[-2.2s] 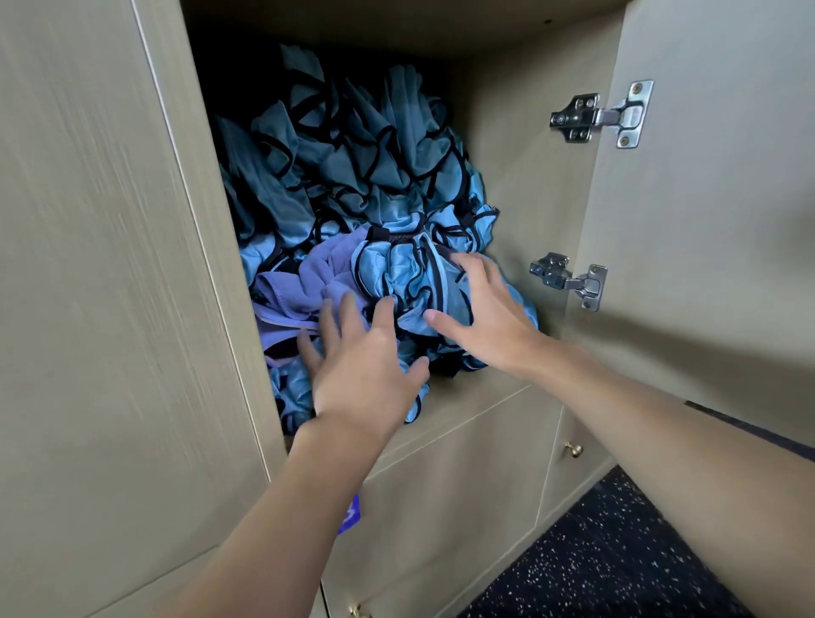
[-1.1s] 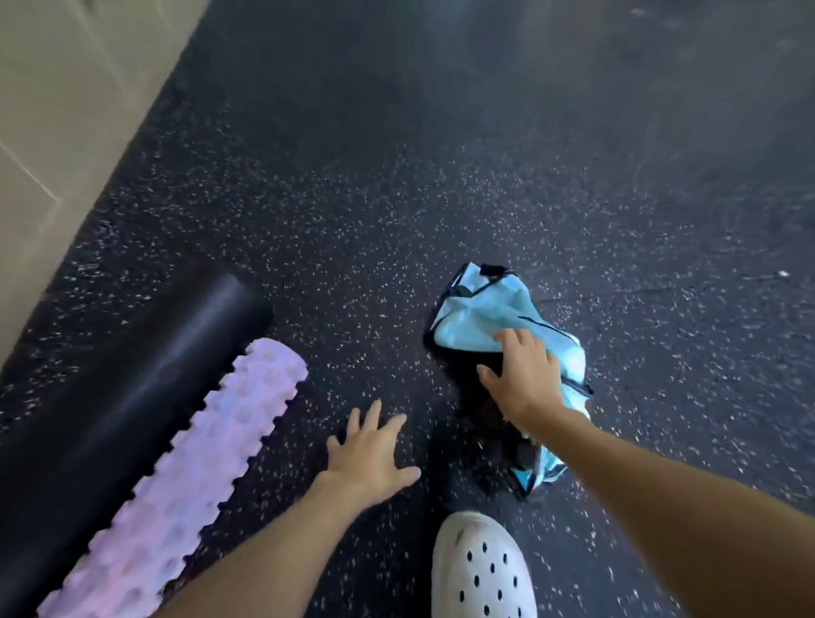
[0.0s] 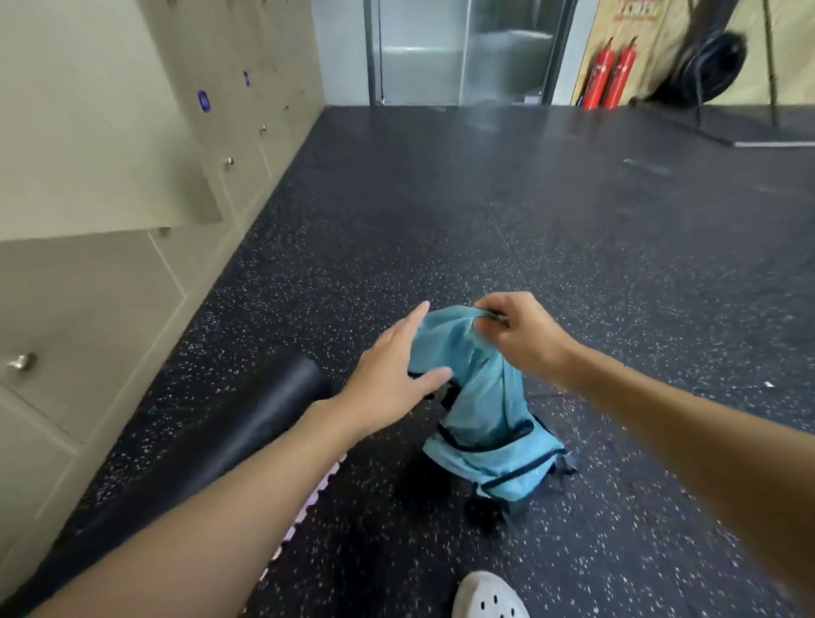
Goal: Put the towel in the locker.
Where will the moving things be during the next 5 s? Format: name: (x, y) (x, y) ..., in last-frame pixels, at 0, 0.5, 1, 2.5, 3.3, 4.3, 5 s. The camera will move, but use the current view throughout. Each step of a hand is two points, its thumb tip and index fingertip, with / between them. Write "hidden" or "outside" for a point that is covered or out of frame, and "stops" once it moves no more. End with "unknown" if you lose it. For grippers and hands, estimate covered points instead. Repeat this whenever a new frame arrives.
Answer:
light blue towel with black trim: (488, 401) (70, 589) hidden hidden hidden hidden hidden
left hand: (449, 370)/(425, 300) (35, 309)/(40, 327) unknown
right hand: (481, 321)/(473, 334) (158, 263)/(134, 279) unknown

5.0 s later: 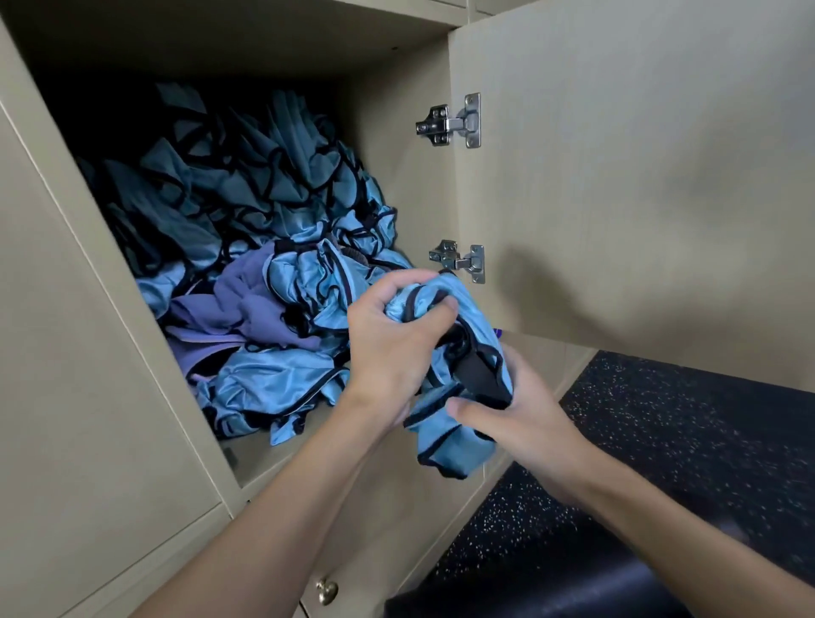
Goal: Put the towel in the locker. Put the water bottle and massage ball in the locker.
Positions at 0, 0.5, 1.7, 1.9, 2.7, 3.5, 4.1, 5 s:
light blue towel with black trim: (452, 370) (384, 323) (198, 303) (195, 299) (205, 296) stops
black sport water bottle: hidden hidden hidden hidden hidden outside outside (645, 465)
left hand: (451, 301)/(443, 282) (372, 312)/(373, 293) (305, 358)/(248, 328) (303, 356)/(252, 328) (379, 419)/(359, 392) outside outside (591, 401)/(581, 391)
right hand: (446, 406)/(463, 341) (351, 364)/(372, 278) (212, 331)/(188, 272) (218, 327)/(192, 264) (371, 374)/(364, 346) outside outside (640, 482)/(575, 466)

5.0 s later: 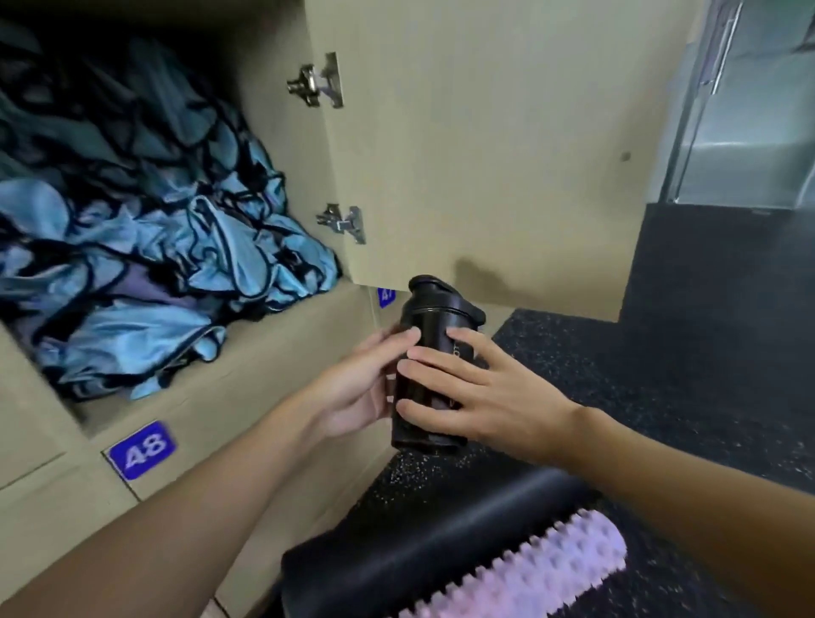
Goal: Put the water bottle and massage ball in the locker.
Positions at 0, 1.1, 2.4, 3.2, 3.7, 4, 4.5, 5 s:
black sport water bottle: (434, 367) (286, 247) (305, 239) stops
black peanut massage ball with blue speckles: outside outside outside outside outside outside outside (218, 450)
left hand: (424, 332)/(430, 331) (271, 303)/(246, 236) (269, 295)/(259, 244) (241, 456)/(255, 451) outside outside (278, 615)/(255, 573) (272, 415)/(226, 375)
right hand: (465, 398)/(412, 388) (274, 285)/(304, 236) (295, 285)/(327, 258) (302, 458)/(312, 426) outside/(311, 601) outside/(326, 575) (332, 613)/(312, 554) (266, 482)/(286, 421)

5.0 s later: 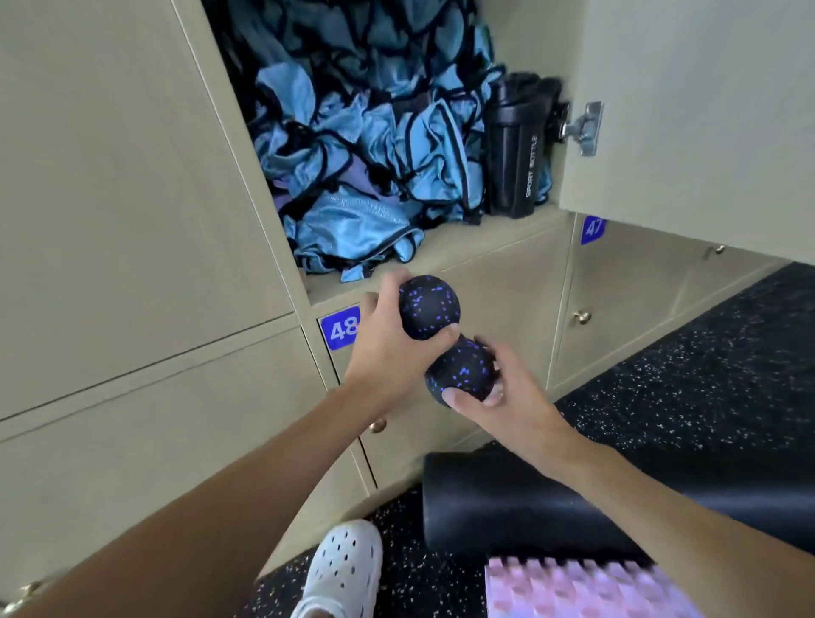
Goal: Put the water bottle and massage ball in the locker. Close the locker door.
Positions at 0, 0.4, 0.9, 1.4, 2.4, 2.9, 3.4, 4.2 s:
black peanut massage ball with blue speckles: (446, 340) (472, 166) (421, 173) (423, 177) (463, 139) (495, 109) hidden hidden
wooden locker door number 33: (707, 115) (707, 115) (707, 115) (707, 115) (707, 115) outside outside (467, 73)
left hand: (458, 328)/(422, 277) (430, 233)/(407, 199) (416, 232)/(393, 168) (411, 227)/(393, 174) (527, 139)/(511, 78) outside unknown
right hand: (442, 391)/(465, 339) (463, 240)/(495, 185) (447, 236)/(446, 183) (450, 232)/(454, 174) (625, 167)/(641, 98) outside outside (358, 90)/(345, 102)

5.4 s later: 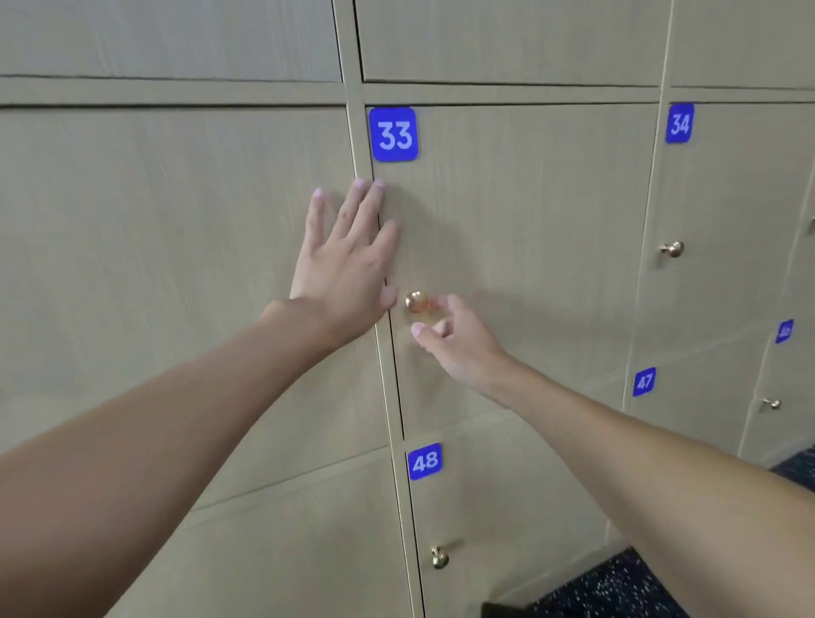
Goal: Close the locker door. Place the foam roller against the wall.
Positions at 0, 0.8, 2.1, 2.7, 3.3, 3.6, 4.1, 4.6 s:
long black foam roller: outside outside outside outside (449, 496) outside hidden hidden
left hand: (392, 282)/(389, 222) outside/(535, 610) outside/(486, 596) (484, 600)/(430, 537) (277, 554)/(207, 389) unknown
right hand: (413, 323)/(421, 308) outside/(604, 616) outside/(554, 600) outside/(557, 522) outside/(386, 287) unknown

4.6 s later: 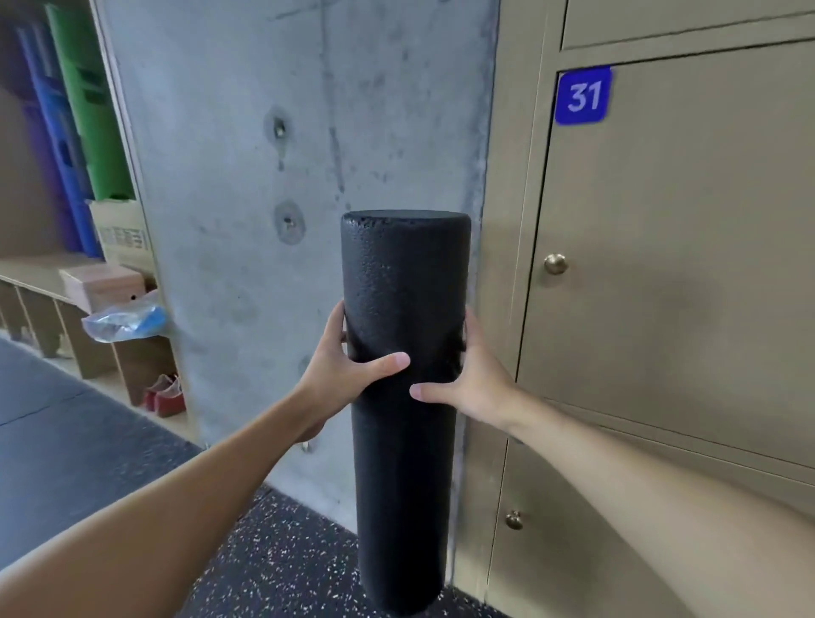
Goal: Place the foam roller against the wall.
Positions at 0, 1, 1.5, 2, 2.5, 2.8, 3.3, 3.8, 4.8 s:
long black foam roller: (405, 414) (392, 457) (379, 457) (384, 461) (393, 467) (416, 482) (416, 482) hidden hidden
left hand: (408, 355)/(372, 296) (394, 439)/(356, 371) (383, 413)/(339, 359) (388, 420)/(343, 360) (393, 428)/(347, 368) (447, 485)/(423, 464) outside unknown
right hand: (406, 391)/(444, 300) (395, 446)/(441, 378) (385, 435)/(429, 379) (388, 434)/(435, 380) (407, 440)/(455, 386) (484, 477)/(531, 418) outside unknown

